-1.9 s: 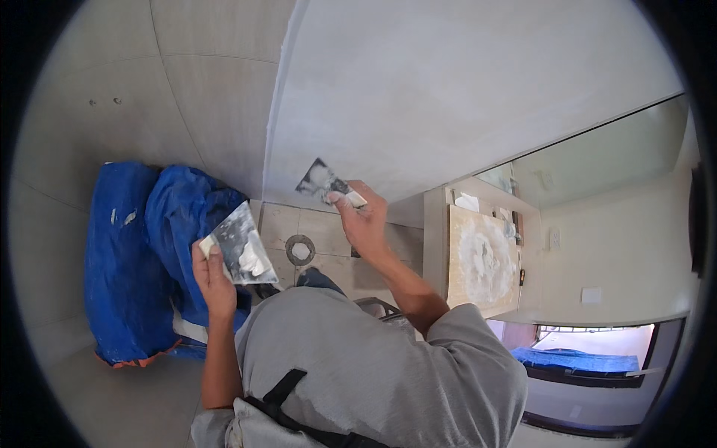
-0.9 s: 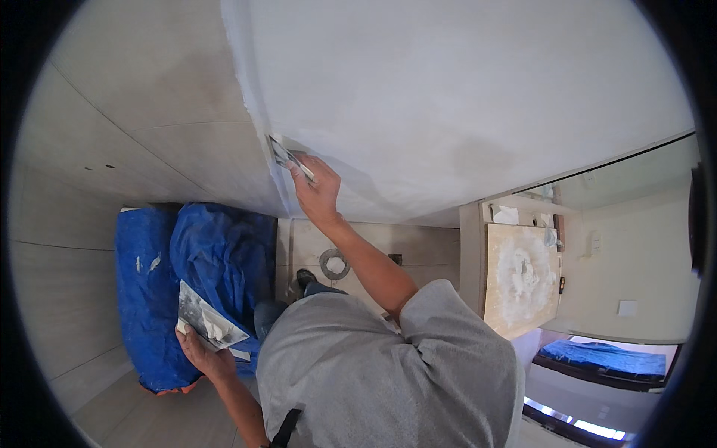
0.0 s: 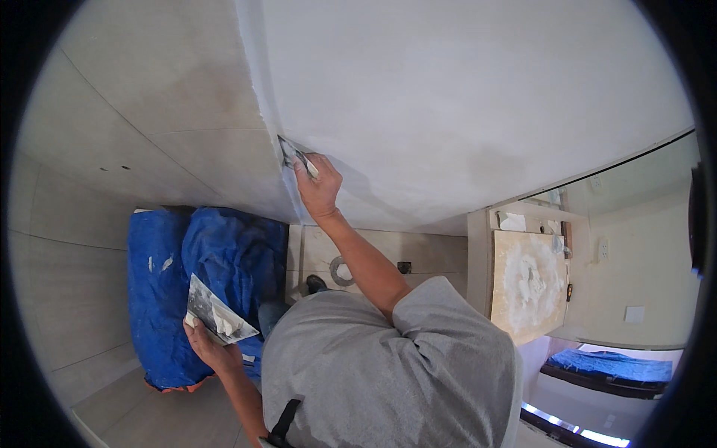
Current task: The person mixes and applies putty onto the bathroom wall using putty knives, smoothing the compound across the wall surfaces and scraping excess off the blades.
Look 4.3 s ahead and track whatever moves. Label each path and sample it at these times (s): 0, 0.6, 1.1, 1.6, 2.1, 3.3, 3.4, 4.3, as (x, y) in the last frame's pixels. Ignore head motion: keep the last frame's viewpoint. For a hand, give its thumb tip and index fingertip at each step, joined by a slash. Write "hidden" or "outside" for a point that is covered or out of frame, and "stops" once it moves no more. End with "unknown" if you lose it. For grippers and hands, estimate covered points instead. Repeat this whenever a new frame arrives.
putty knife with smeared blade: (295, 156) (322, 150) (294, 157) (309, 155) (304, 164) (305, 171) (304, 168) (309, 175)
left hand: (194, 320)/(193, 304) (192, 310)/(195, 298) (196, 309)/(196, 296) stops
right hand: (297, 160)/(303, 157) (323, 155)/(329, 156) (293, 163)/(298, 159) (308, 156)/(319, 159) (305, 168)/(314, 173) (308, 171)/(313, 170) (307, 169)/(310, 166) (315, 179)/(319, 175)

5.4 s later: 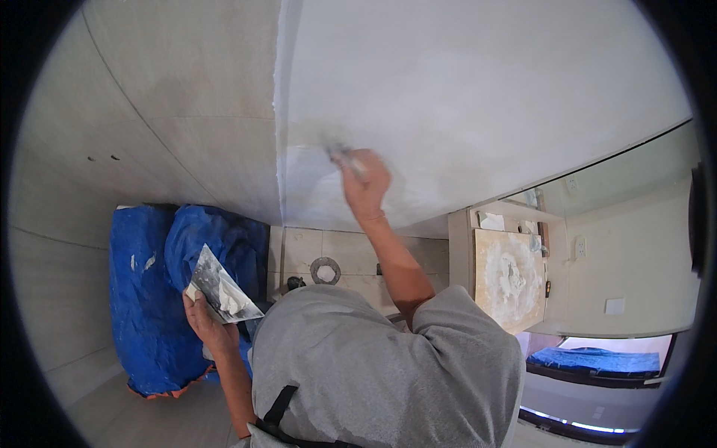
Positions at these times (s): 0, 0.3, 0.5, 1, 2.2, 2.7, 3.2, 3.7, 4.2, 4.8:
wide putty knife with a lump of putty: (217, 289) (218, 288) (218, 288) (232, 272) (238, 255) (233, 270) stops
putty knife with smeared blade: (341, 155) (308, 163) (304, 156) (318, 198) (299, 207) (300, 164) (294, 157) (347, 150) (299, 151) (351, 135)
left hand: (197, 293)/(197, 277) (197, 293)/(197, 276) (197, 292)/(197, 276) (211, 275)/(213, 263) (216, 257)/(221, 251) (210, 273)/(213, 267) stops
right hand: (352, 151)/(356, 150) (312, 166)/(316, 163) (312, 162)/(314, 159) (319, 195)/(322, 193) (300, 208)/(305, 210) (302, 168)/(305, 164) (297, 158)/(301, 156) (344, 158)/(350, 160) (302, 153)/(306, 152) (354, 138)/(361, 142)

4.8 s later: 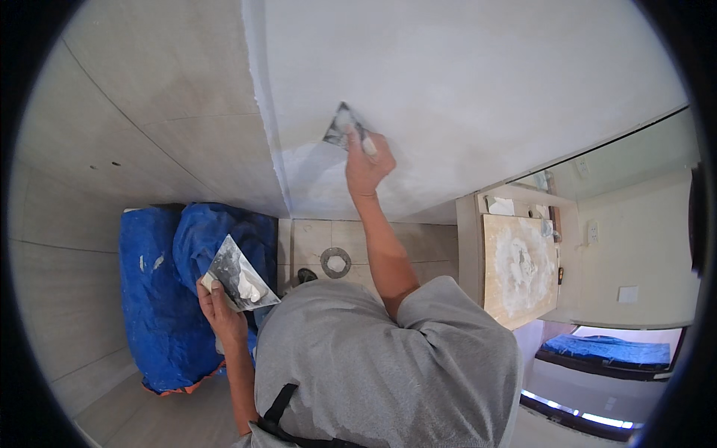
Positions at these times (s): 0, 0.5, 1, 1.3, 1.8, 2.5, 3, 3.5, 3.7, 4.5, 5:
putty knife with smeared blade: (346, 128) (298, 160) (289, 160) (299, 156) (301, 178) (302, 154) (350, 145) (315, 158) (333, 173) (339, 146) (299, 169)
right hand: (349, 131)/(357, 134) (298, 164)/(304, 159) (290, 163)/(296, 161) (302, 157)/(312, 161) (308, 183)/(311, 180) (310, 161)/(308, 156) (346, 160)/(348, 149) (325, 163)/(326, 162) (336, 180)/(335, 176) (348, 155)/(349, 147) (308, 175)/(305, 171)

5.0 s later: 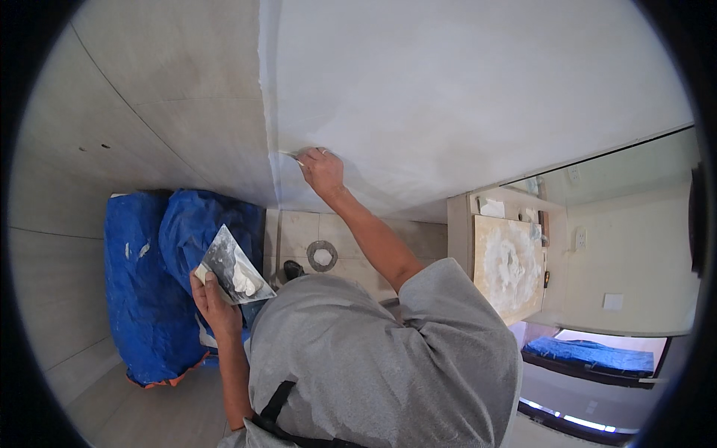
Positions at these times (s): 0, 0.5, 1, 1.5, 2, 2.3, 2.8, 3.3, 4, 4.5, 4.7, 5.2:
wide putty knife with a lump of putty: (231, 267) (231, 265) (234, 260) (271, 226) (235, 225) (238, 231) (227, 252) (228, 259) (228, 261) stops
putty knife with smeared blade: (296, 158) (300, 126) (385, 126) (313, 221) (294, 228) (286, 232) (331, 186) (312, 156) (304, 163) (343, 126) (363, 159) (300, 152)
left hand: (209, 273)/(210, 264) (208, 271)/(211, 262) (211, 264)/(214, 254) (247, 216)/(254, 204) (210, 229)/(212, 216) (217, 232)/(222, 222) (204, 257)/(210, 248) (205, 263)/(208, 254) (205, 266)/(207, 255) (203, 267)/(208, 258) stops
right hand: (304, 164)/(301, 160) (311, 133)/(311, 127) (384, 130)/(390, 129) (303, 201)/(296, 197) (291, 219)/(301, 214) (282, 222)/(293, 218) (332, 177)/(332, 171) (327, 162)/(320, 157) (320, 169)/(314, 164) (359, 137)/(356, 129) (361, 160)/(359, 153) (314, 156)/(308, 152)

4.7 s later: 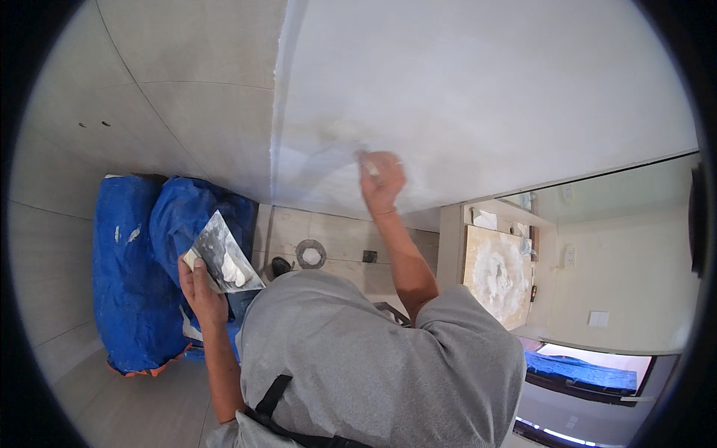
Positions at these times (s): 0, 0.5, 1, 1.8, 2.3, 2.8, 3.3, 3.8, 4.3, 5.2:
wide putty knife with a lump of putty: (221, 255) (221, 257) (224, 255) (224, 254) (225, 252) (224, 252) (224, 252) (224, 252) (225, 251) (230, 233)
putty knife with smeared blade: (366, 161) (302, 148) (349, 105) (322, 159) (397, 112) (300, 161) (348, 86) (331, 167) (368, 100) (301, 211)
left hand: (198, 259)/(202, 249) (195, 261)/(200, 251) (198, 258)/(202, 247) (199, 256)/(203, 245) (200, 254)/(204, 244) (201, 253)/(204, 243) (202, 254)/(203, 241) (199, 254)/(202, 242) (201, 253)/(203, 238) (211, 226)/(219, 208)
right hand: (364, 162)/(363, 154) (316, 154)/(311, 149) (361, 108)/(365, 103) (331, 164)/(327, 158) (401, 117)/(405, 114) (314, 166)/(311, 163) (359, 94)/(366, 90) (331, 169)/(330, 164) (385, 111)/(385, 105) (296, 204)/(293, 197)

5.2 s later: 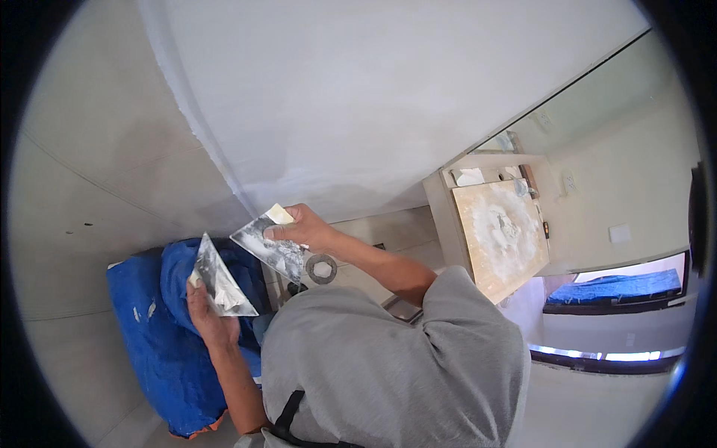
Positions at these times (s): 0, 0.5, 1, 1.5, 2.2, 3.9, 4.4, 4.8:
wide putty knife with a lump of putty: (218, 281) (215, 295) (219, 297) (214, 303) (212, 308) (244, 259) (268, 247) (313, 229)
putty knife with smeared blade: (272, 240) (287, 237) (314, 240) (313, 246) (296, 248) (294, 269) (347, 249) (349, 230)
left hand: (200, 282)/(202, 264) (197, 297)/(199, 279) (202, 298)/(207, 284) (197, 305)/(201, 291) (198, 311)/(200, 295) (218, 263)/(223, 255) (248, 230)/(257, 219) (304, 204)/(314, 200)
right hand: (265, 235)/(262, 230) (284, 229)/(279, 229) (322, 228)/(317, 230) (320, 238)/(321, 227) (305, 241)/(298, 236) (317, 280)/(304, 265) (353, 263)/(345, 249) (363, 216)/(353, 206)

